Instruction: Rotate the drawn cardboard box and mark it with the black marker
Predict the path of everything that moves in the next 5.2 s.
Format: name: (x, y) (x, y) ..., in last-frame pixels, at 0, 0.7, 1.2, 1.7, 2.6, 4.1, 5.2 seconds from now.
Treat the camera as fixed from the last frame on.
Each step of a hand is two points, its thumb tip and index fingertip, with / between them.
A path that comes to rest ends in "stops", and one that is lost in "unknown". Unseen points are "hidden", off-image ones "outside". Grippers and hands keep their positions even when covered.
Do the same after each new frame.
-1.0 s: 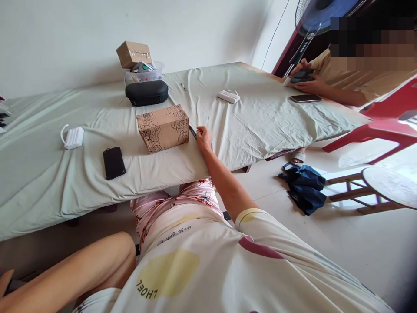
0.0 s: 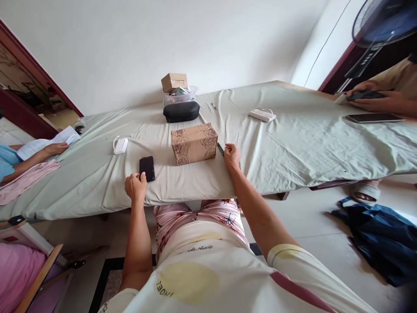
black smartphone: (147, 169) (147, 169) (147, 179) (149, 178) (147, 178) (148, 170) (148, 171)
black marker: (220, 150) (220, 150) (220, 150) (220, 150) (220, 150) (219, 148) (235, 150)
left hand: (142, 174)/(139, 175) (155, 171)/(139, 173) (141, 174)/(139, 177) (139, 180)/(140, 177) (143, 187)/(140, 183) (141, 172)/(140, 170) (188, 165)/(175, 151)
right hand: (226, 149)/(224, 146) (227, 149)/(225, 146) (228, 147)/(226, 145) (229, 148)/(227, 144) (237, 155)/(238, 152) (218, 153)/(216, 150) (209, 160)/(212, 147)

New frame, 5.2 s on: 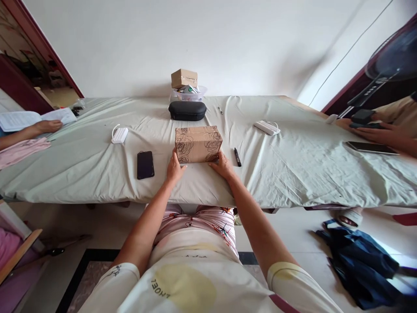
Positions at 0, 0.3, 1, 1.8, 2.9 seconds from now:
cardboard box with drawings: (198, 144) (198, 144) (197, 148) (188, 146) (193, 147)
right hand: (210, 164)/(214, 151) (215, 159)/(217, 151) (216, 157)/(215, 150) (198, 173)/(194, 168) (211, 162)/(208, 157)

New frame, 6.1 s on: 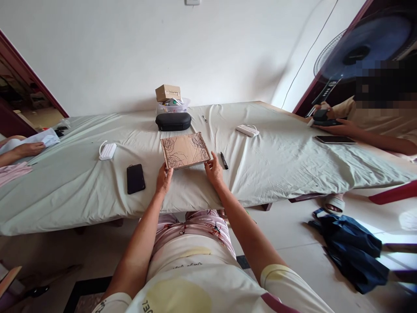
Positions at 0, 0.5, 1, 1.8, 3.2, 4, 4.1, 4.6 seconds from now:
cardboard box with drawings: (186, 150) (182, 157) (178, 157) (180, 157) (182, 157) stops
left hand: (170, 167)/(171, 163) (164, 169)/(161, 162) (185, 176)/(179, 163) (175, 170)/(165, 165) (177, 174)/(168, 168) (183, 177)/(172, 160) (183, 176)/(173, 161) (168, 170)/(167, 162)
right hand: (206, 163)/(208, 154) (198, 167)/(201, 170) (187, 177)/(184, 165) (197, 171)/(195, 159) (189, 176)/(195, 173) (201, 165)/(207, 153) (201, 165)/(206, 154) (201, 164)/(203, 159)

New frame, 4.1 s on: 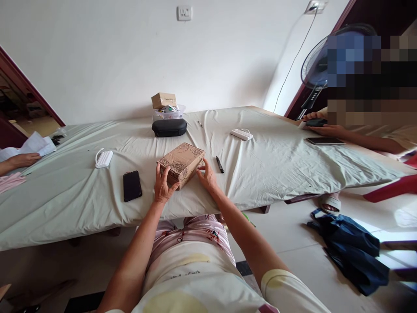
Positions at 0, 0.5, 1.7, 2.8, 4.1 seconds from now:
left hand: (180, 182)/(169, 167) (165, 176)/(163, 167) (168, 175)/(168, 169) (178, 177)/(156, 166) (165, 180)/(163, 178)
right hand: (197, 170)/(202, 158) (197, 168)/(199, 164) (195, 170)/(196, 158) (189, 174)/(201, 160) (199, 175)/(199, 169)

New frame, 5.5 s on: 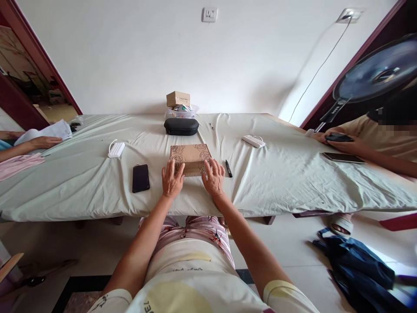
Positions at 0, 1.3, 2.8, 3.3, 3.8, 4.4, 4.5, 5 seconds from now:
left hand: (182, 175)/(183, 164) (173, 173)/(170, 165) (172, 170)/(170, 170) (174, 175)/(172, 174) (172, 174)/(171, 176) (173, 172)/(172, 168) (175, 173)/(172, 165) (186, 178)/(191, 168)
right hand: (203, 172)/(202, 162) (209, 172)/(211, 159) (213, 169)/(213, 163) (206, 176)/(207, 167) (207, 176)/(207, 169) (214, 171)/(217, 163) (215, 171)/(215, 165) (201, 176)/(196, 168)

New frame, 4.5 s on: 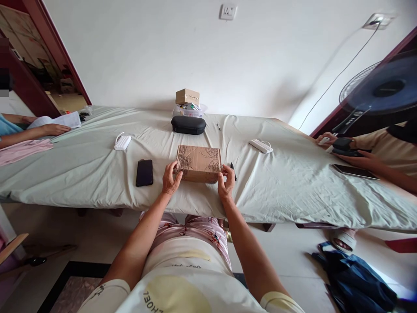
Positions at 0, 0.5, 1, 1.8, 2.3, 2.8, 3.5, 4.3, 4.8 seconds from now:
cardboard box with drawings: (199, 163) (199, 162) (191, 160) (196, 161) (196, 158) (195, 157) (198, 152) (202, 155) (198, 155)
left hand: (180, 170)/(177, 162) (190, 177)/(196, 167) (195, 180)/(190, 165) (182, 173)/(179, 162) (182, 171)/(179, 164) (185, 165)/(188, 156) (189, 170)/(186, 160) (192, 173)/(194, 164) (188, 171)/(181, 161)
right hand: (220, 172)/(221, 166) (206, 175)/(201, 167) (202, 181)/(199, 171) (205, 176)/(207, 178) (202, 178)/(204, 183) (206, 174)/(206, 177) (187, 169)/(187, 158) (212, 164)/(217, 156) (209, 173)/(214, 166)

